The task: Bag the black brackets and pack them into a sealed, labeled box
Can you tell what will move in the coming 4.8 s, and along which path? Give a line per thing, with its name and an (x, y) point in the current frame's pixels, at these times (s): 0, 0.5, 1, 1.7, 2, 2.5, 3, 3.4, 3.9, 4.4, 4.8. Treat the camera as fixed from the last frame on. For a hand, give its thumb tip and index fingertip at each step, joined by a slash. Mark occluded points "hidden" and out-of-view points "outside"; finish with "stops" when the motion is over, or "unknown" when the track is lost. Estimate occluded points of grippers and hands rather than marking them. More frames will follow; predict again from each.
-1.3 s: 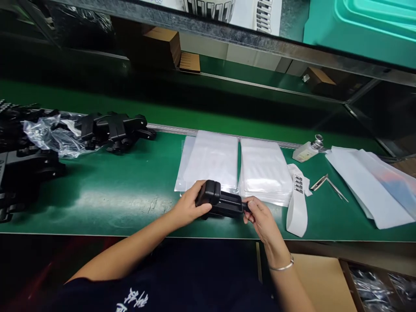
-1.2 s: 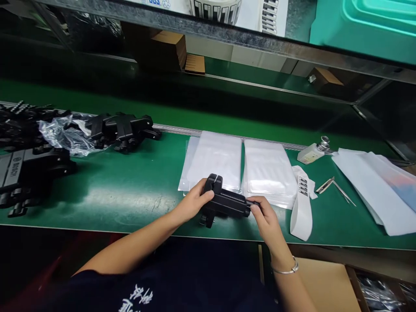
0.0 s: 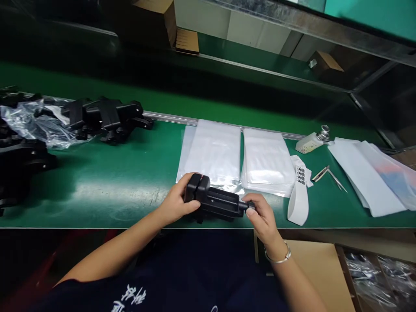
black plastic bracket: (214, 199) (213, 191) (223, 186) (222, 183) (209, 168) (232, 192) (231, 199) (230, 196) (218, 192) (210, 194) (217, 184)
left hand: (202, 201)/(202, 177) (204, 195)/(201, 175) (211, 181)/(212, 167) (206, 170)/(210, 167) (187, 154)/(198, 160) (220, 194)/(224, 162) (220, 176)/(228, 168) (207, 210)/(214, 175) (202, 171)/(214, 177) (214, 168)/(224, 172) (224, 163)/(221, 163)
right hand: (247, 207)/(240, 200) (253, 190)/(242, 180) (251, 186)/(244, 187) (252, 185)/(244, 182) (214, 215)/(207, 203) (248, 182)/(239, 180) (245, 189)/(233, 186) (256, 203)/(251, 183) (238, 196)/(240, 189) (261, 206)/(265, 183) (308, 207)/(307, 200)

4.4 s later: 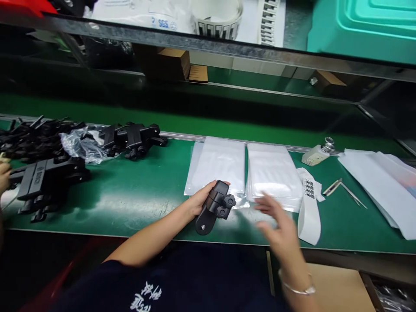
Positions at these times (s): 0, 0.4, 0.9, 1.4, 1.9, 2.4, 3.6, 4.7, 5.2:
black plastic bracket: (215, 206) (222, 197) (217, 194) (217, 194) (217, 194) (217, 194) (227, 204) (233, 205) (232, 203)
white label backing strip: (309, 214) (309, 214) (298, 216) (301, 227) (297, 218) (302, 212) (297, 203) stops
small barcode sticker: hidden hidden hidden (305, 224) (303, 224) (329, 204) (231, 206) hidden (232, 205)
left hand: (218, 180)/(228, 184) (228, 176)/(226, 176) (292, 209)/(284, 199) (303, 232)/(309, 224) (300, 224)/(301, 219) (264, 209)/(274, 192) (222, 196)/(226, 185) (226, 214)/(231, 214) (223, 210)/(229, 207)
right hand: (263, 217)/(267, 195) (320, 224)/(319, 216) (304, 235)/(302, 228) (310, 229)/(307, 219) (310, 232)/(310, 232) (303, 215)/(326, 208) (234, 199)/(236, 206) (243, 209)/(241, 193) (241, 210)/(239, 194)

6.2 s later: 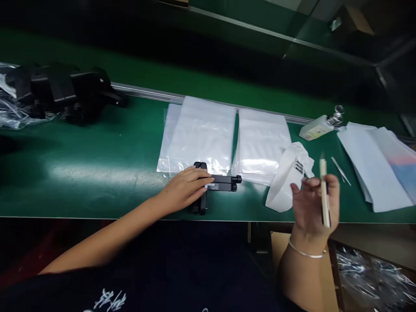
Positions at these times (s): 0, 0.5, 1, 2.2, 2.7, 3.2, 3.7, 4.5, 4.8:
black plastic bracket: (214, 183) (210, 182) (209, 183) (213, 183) (210, 181) (205, 183) stops
cream-handled craft knife: (324, 191) (260, 209) (261, 209) (328, 207) (313, 153) stops
left hand: (203, 187)/(212, 181) (206, 188)/(213, 179) (206, 188)/(213, 179) (214, 185)/(217, 186) (209, 188)/(213, 191) (200, 188)/(207, 174) (202, 188)/(208, 174) (202, 188)/(208, 173) (202, 194)/(210, 188)
right hand: (322, 190)/(321, 179) (247, 199)/(246, 200) (245, 197)/(245, 200) (308, 187)/(311, 187) (225, 188)/(223, 191) (214, 188)/(213, 193) (221, 184)/(220, 190) stops

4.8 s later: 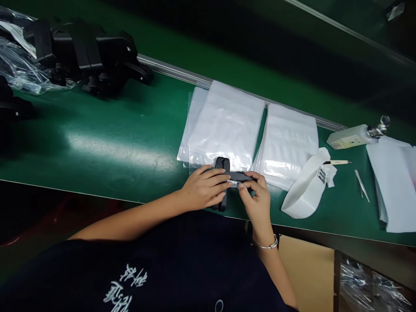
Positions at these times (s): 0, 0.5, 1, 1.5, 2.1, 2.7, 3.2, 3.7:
black plastic bracket: (231, 179) (240, 183) (247, 185) (262, 188) (274, 198) (279, 215) (282, 230) (237, 166)
small barcode sticker: (234, 184) (240, 186) (247, 189) (268, 191) (291, 193) hidden hidden hidden
clear plastic bag: (224, 143) (224, 143) (225, 149) (216, 183) (209, 144) (209, 142) (211, 156) (212, 154)
left hand: (223, 191)/(231, 186) (234, 199)/(240, 192) (214, 167)/(221, 157) (197, 213)/(212, 213) (206, 173)/(206, 180) (206, 164)/(208, 166) (217, 171)/(222, 166) (248, 192)/(258, 182)
right hand: (244, 185)/(241, 190) (248, 190)/(249, 173) (261, 200)/(269, 182) (289, 194)/(294, 182) (306, 211)/(305, 186) unknown

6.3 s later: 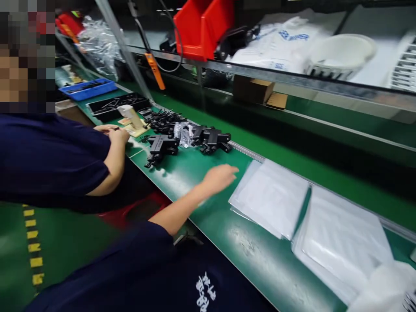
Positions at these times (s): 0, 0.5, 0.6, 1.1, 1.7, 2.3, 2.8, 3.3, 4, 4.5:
black plastic bracket: (162, 147) (168, 143) (185, 151) (267, 236) (270, 240) (280, 246) (276, 239) (261, 237) (261, 239) (264, 245)
left hand: (232, 177)/(237, 172) (171, 141)/(167, 142) (186, 148)/(188, 151) (256, 227)/(268, 222) (269, 242)/(268, 219) (269, 242)/(275, 214) (253, 231)/(272, 225) (257, 227)/(257, 208) (259, 237)/(261, 215) (258, 245)/(261, 222)

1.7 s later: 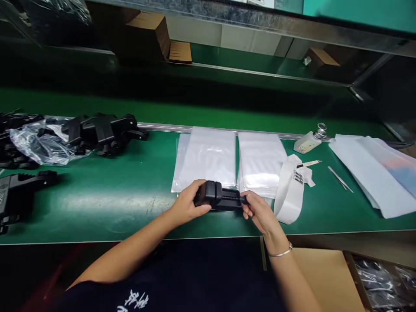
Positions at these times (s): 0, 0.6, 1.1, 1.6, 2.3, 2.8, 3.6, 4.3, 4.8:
black plastic bracket: (220, 197) (224, 197) (215, 194) (204, 202) (208, 202) (213, 205) (224, 205) (218, 209) (214, 210)
left hand: (212, 205)/(208, 184) (211, 205)/(211, 177) (197, 205)/(208, 190) (194, 203)/(194, 182) (201, 208)/(199, 186) (202, 215)/(201, 192) (212, 219)/(212, 187) (201, 219)/(208, 195) (198, 222)/(203, 196)
right hand: (247, 194)/(240, 197) (253, 201)/(254, 190) (246, 200)/(249, 190) (240, 204)/(232, 192) (240, 195)/(233, 195) (242, 197)/(237, 202) (241, 212)/(248, 194) (242, 216)/(249, 200) (239, 215)/(246, 198)

